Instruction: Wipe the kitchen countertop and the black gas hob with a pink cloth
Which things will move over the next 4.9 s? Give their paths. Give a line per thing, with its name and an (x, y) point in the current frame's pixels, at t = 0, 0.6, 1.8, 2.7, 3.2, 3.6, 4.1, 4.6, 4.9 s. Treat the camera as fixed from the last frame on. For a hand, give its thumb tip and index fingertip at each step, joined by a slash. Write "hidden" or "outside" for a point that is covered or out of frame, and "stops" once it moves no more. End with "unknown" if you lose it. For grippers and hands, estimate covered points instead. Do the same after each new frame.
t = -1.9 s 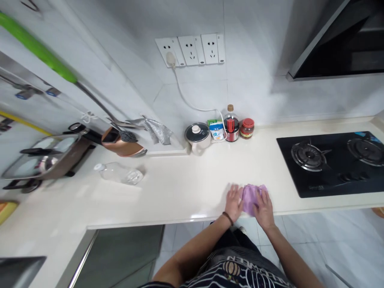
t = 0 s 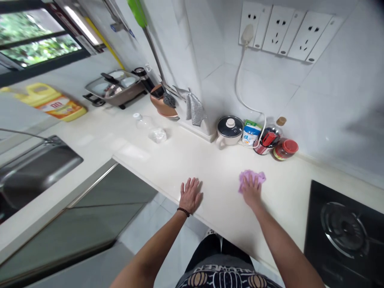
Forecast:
pink cloth: (252, 181) (270, 241) (293, 163) (297, 203) (286, 254) (288, 202) (295, 163) (297, 191) (289, 238)
right hand: (245, 187)/(245, 177) (260, 250)/(259, 233) (286, 165)/(285, 163) (290, 208)/(294, 200) (275, 262)/(282, 249) (277, 212)/(280, 202) (286, 163)/(289, 158) (287, 194)/(291, 187) (277, 242)/(282, 231)

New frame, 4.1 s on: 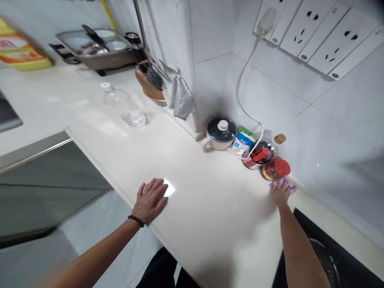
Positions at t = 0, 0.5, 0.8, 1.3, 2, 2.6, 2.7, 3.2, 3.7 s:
pink cloth: (283, 186) (278, 218) (258, 275) (256, 245) (251, 184) (264, 264) (263, 274) (200, 231) outside
right hand: (273, 183)/(277, 178) (267, 220)/(272, 212) (243, 278)/(252, 263) (241, 250)/(248, 237) (241, 186)/(248, 179) (251, 266)/(256, 249) (249, 281)/(255, 262) (187, 252)/(188, 235) outside

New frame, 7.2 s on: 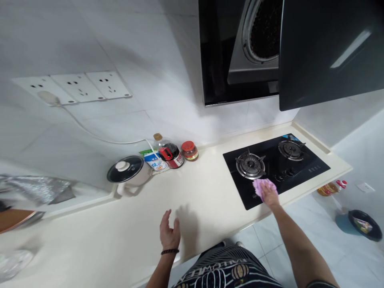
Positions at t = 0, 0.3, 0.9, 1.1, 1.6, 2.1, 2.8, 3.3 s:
pink cloth: (264, 187) (253, 189) (260, 203) (274, 195) (280, 194) (297, 185) (318, 174) (329, 163)
left hand: (175, 218)/(170, 209) (172, 226)/(168, 217) (189, 209)/(185, 200) (193, 207)/(187, 200) (245, 190)/(238, 184) (266, 185)/(261, 179) (290, 165)/(285, 162) (299, 153)/(291, 151)
right hand: (262, 192)/(258, 184) (251, 193)/(249, 185) (259, 211)/(256, 200) (271, 202)/(272, 192) (277, 200)/(278, 189) (294, 192)/(295, 183) (314, 179)/(315, 172) (327, 167)/(326, 162)

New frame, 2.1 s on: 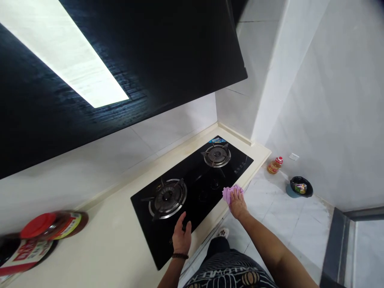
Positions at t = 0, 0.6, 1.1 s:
pink cloth: (232, 194) (251, 169) (259, 153)
left hand: (188, 220)/(185, 212) (214, 180)/(212, 175) (220, 162)/(216, 161)
right hand: (231, 203)/(231, 191) (249, 176)/(250, 168) (258, 159)/(258, 153)

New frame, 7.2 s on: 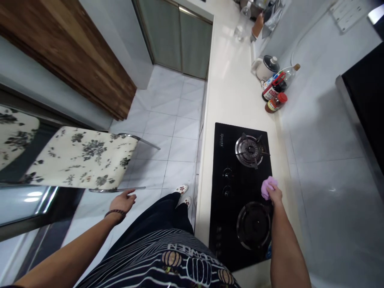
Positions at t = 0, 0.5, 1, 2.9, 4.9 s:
pink cloth: (269, 187) (258, 176) (262, 178) (259, 185) (225, 136)
right hand: (263, 185)/(264, 182) (257, 177)/(256, 171) (261, 174)/(263, 170) (257, 188)/(256, 186) (213, 141)/(214, 138)

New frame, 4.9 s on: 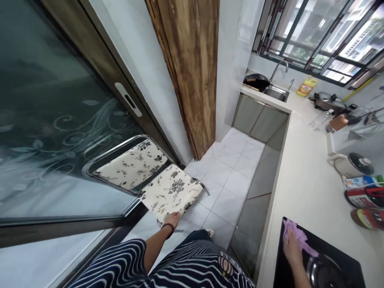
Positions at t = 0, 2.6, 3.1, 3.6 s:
pink cloth: (296, 237) (281, 164) (287, 139) (284, 144)
right hand: (280, 236)/(280, 229) (272, 164)/(268, 160) (280, 143)/(278, 139) (278, 145)/(274, 141)

